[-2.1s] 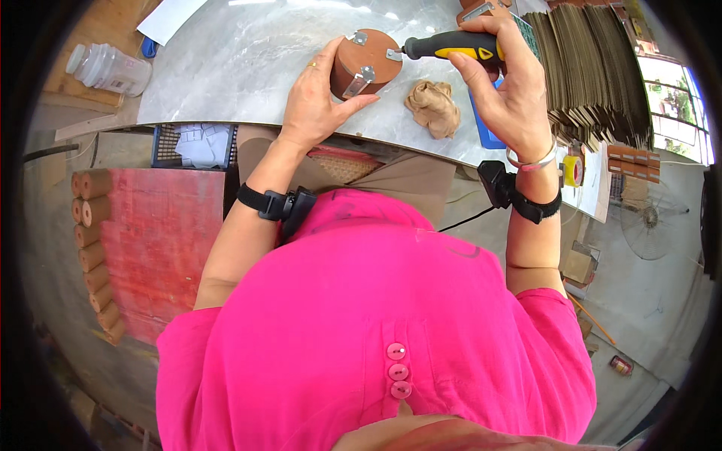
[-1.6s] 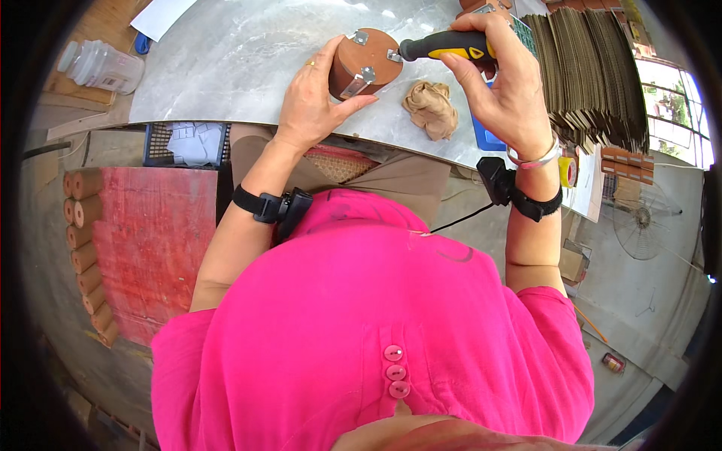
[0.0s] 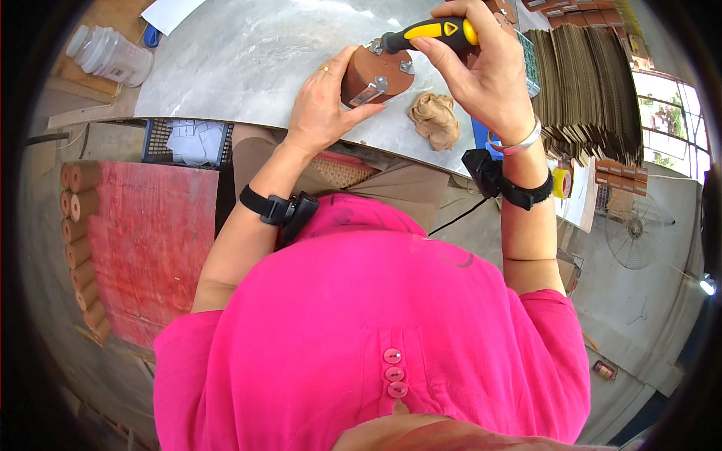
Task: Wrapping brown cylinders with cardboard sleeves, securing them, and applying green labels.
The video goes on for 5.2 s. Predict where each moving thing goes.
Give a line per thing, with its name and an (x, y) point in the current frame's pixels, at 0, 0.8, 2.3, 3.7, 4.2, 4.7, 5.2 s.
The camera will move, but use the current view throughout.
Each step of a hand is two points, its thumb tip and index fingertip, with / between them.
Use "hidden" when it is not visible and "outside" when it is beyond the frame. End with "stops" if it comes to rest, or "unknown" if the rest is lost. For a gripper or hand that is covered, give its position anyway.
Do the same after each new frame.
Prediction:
brown cylinder with metal clips: (377, 74) (378, 76) (365, 65) (372, 60) (365, 60) (388, 86) (366, 87)
black and yellow screwdriver: (429, 34) (431, 18) (515, 154) (527, 174) stops
crumpled tan rag: (434, 120) (434, 120) (434, 120) (434, 120) (424, 107) (425, 56) (409, 158)
left hand: (380, 106)/(356, 46) (381, 107)/(357, 47) (368, 92)/(357, 34) (366, 88)/(393, 69) (375, 90)/(355, 36) (385, 35)/(396, 50) (350, 47)/(371, 64)
right hand: (421, 39)/(441, 19) (414, 32)/(428, 10) (508, 149)/(513, 158) (501, 153)/(513, 148) (416, 124)/(426, 104) (428, 74)/(437, 62) (417, 160)/(414, 152)

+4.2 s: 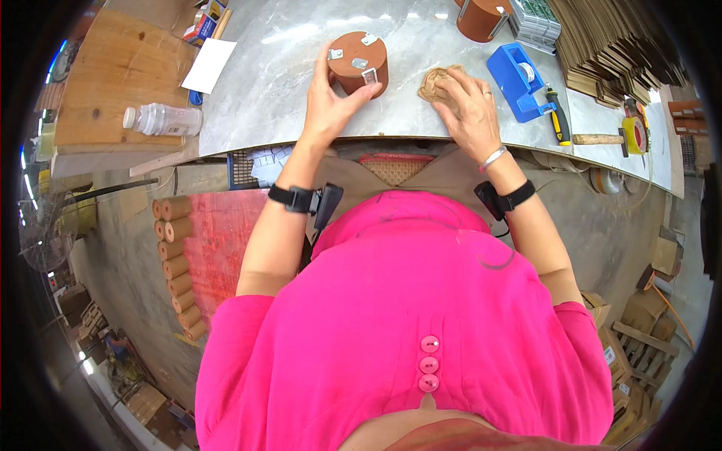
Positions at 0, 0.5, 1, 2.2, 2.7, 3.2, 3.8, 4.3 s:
brown cylinder with metal clips: (358, 63) (377, 79) (365, 87) (332, 71) (365, 75) (313, 61) (341, 76) (350, 76)
crumpled tan rag: (440, 86) (377, 39) (402, 136) (378, 114) (377, 2) (437, 99) (379, 89) (421, 26)
left hand: (379, 86)/(341, 47) (342, 38)/(378, 44) (329, 59)/(371, 64) (300, 60)/(340, 45) (324, 53)/(365, 46) (273, 55)/(328, 36) (308, 57)/(349, 54) (305, 61)/(364, 56)
right hand: (441, 105)/(441, 82) (392, 53)/(390, 38) (416, 136)/(405, 129) (390, 118)/(380, 109) (362, 12)/(363, 6) (433, 106)/(431, 94) (384, 92)/(384, 78) (411, 21)/(414, 16)

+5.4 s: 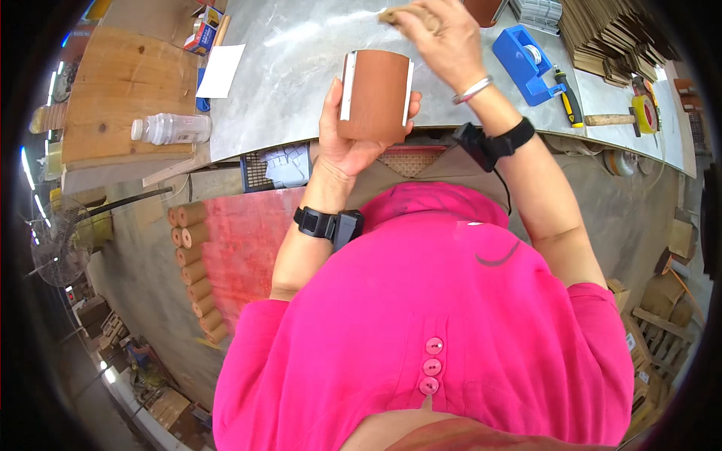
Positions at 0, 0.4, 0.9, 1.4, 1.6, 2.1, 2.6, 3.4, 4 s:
brown cylinder with metal clips: (376, 96) (352, 83) (372, 73) (390, 64) (388, 65) (364, 64) stops
crumpled tan rag: (408, 18) (445, 45) (456, 53) stops
white label backing sheet: (220, 71) (220, 71) (220, 71) (220, 71) (309, 107) (277, 98) (312, 88) (320, 112) (324, 166)
green label sticker: hidden hidden hidden hidden hidden hidden (278, 64) (289, 82) (313, 120)
left hand: (324, 77)/(390, 70) (315, 74)/(386, 64) (337, 65)/(308, 42) (348, 119)/(302, 88) (332, 145)/(315, 111) (249, 95)/(268, 85) (280, 90)/(308, 66) (302, 115)/(301, 93) (320, 139)/(322, 123)
right hand: (395, 25)/(398, 12) (435, 34)/(452, 11) (371, 107)/(380, 58) (387, 94)/(402, 52) (386, 95)/(402, 51) (401, 76)/(415, 37) (352, 92)/(364, 34) (352, 90)/(342, 46) (333, 127)/(328, 119)

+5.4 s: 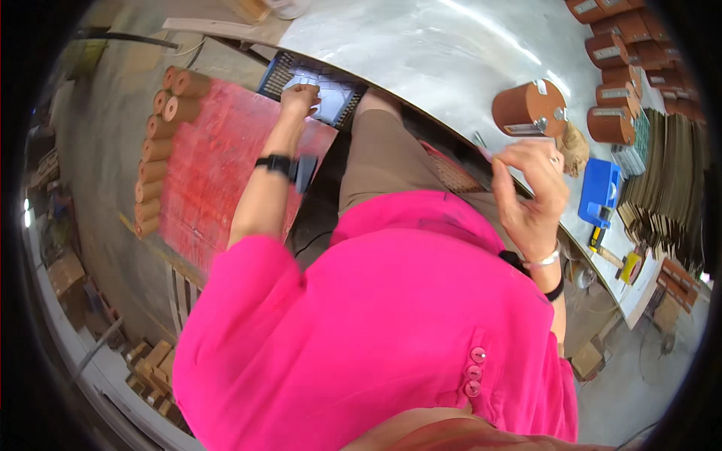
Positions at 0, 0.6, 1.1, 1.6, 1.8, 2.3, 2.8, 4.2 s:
brown cylinder with metal clips: (529, 109) (529, 109) (529, 109) (531, 107) (533, 112) (542, 133) (541, 131) (533, 147)
white label backing sheet: (305, 86) (324, 94) (324, 94) (324, 94) (324, 94) (324, 94) (324, 94) hidden
green label sticker: (483, 148) (440, 134) (471, 142) (559, 158) (564, 159) (550, 138) (544, 134) (514, 127)
left hand: (318, 89)/(316, 94) (422, 120)/(424, 132) (458, 133)/(458, 137) (518, 132)/(510, 62) (541, 112)/(527, 74) (541, 87)/(540, 98) (538, 86)/(538, 96) (512, 128)/(519, 124)
right hand: (500, 162)/(504, 163) (453, 156)/(459, 156) (490, 142)/(496, 151) (566, 159)/(565, 164) (574, 161)/(570, 165) (564, 136)/(559, 144) (556, 133)/(553, 144) (681, 218)/(683, 220)

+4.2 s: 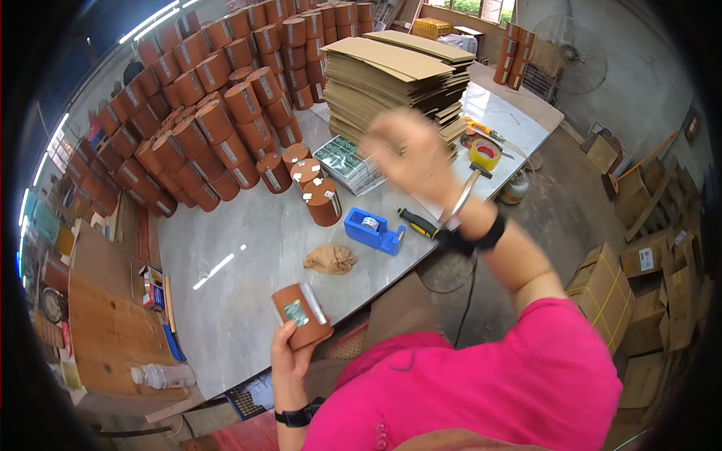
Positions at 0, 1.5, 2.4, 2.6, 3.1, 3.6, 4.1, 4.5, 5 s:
brown cylinder with metal clips: (301, 316) (252, 340) (265, 308) (266, 308) (260, 314) (258, 315) (260, 313) (276, 323) (265, 316)
green label sticker: (297, 313) (254, 336) hidden hidden hidden hidden hidden hidden hidden
tan cardboard sleeve: hidden (274, 315) (288, 326) (288, 327) (271, 328) (273, 320) (276, 319) (288, 333) (276, 334)
left hand: (289, 323)/(303, 301) (250, 343)/(249, 326) (279, 324)/(247, 297) (277, 321)/(247, 297) (261, 309)/(253, 296) (256, 317)/(252, 303) (259, 315)/(254, 305) (269, 327)/(269, 319) (259, 319)/(266, 314)
right hand: (367, 147)/(378, 134) (329, 322)/(302, 318) (329, 325)/(303, 320) (329, 326)/(304, 321) (285, 311)/(282, 309) (275, 308)/(271, 299) (260, 304)/(258, 294) (273, 316)/(274, 307) (291, 349)/(265, 330)

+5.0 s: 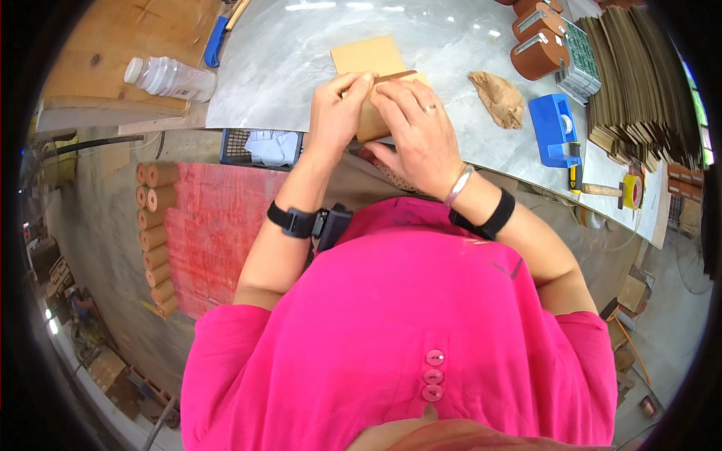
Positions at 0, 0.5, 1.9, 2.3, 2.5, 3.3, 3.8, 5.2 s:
brown cylinder with metal clips: (389, 81) hidden (414, 84) (414, 95) (412, 94) hidden hidden hidden
tan cardboard sleeve: (375, 108) (382, 64) (412, 119) (410, 125) (408, 122) (445, 112) (507, 104) (556, 106)
left hand: (366, 76)/(375, 78) (331, 91)/(338, 87) (428, 124)/(404, 67) (427, 127)/(402, 75) (426, 129)/(400, 78) (431, 147)/(439, 83) (519, 121)/(509, 84) (563, 118)/(555, 95)
right hand: (377, 139)/(377, 97) (345, 60)/(373, 47) (397, 126)/(423, 61) (396, 130)/(420, 70) (397, 131)/(416, 76) (452, 147)/(467, 83) (547, 143)/(568, 129) (554, 162)/(549, 170)

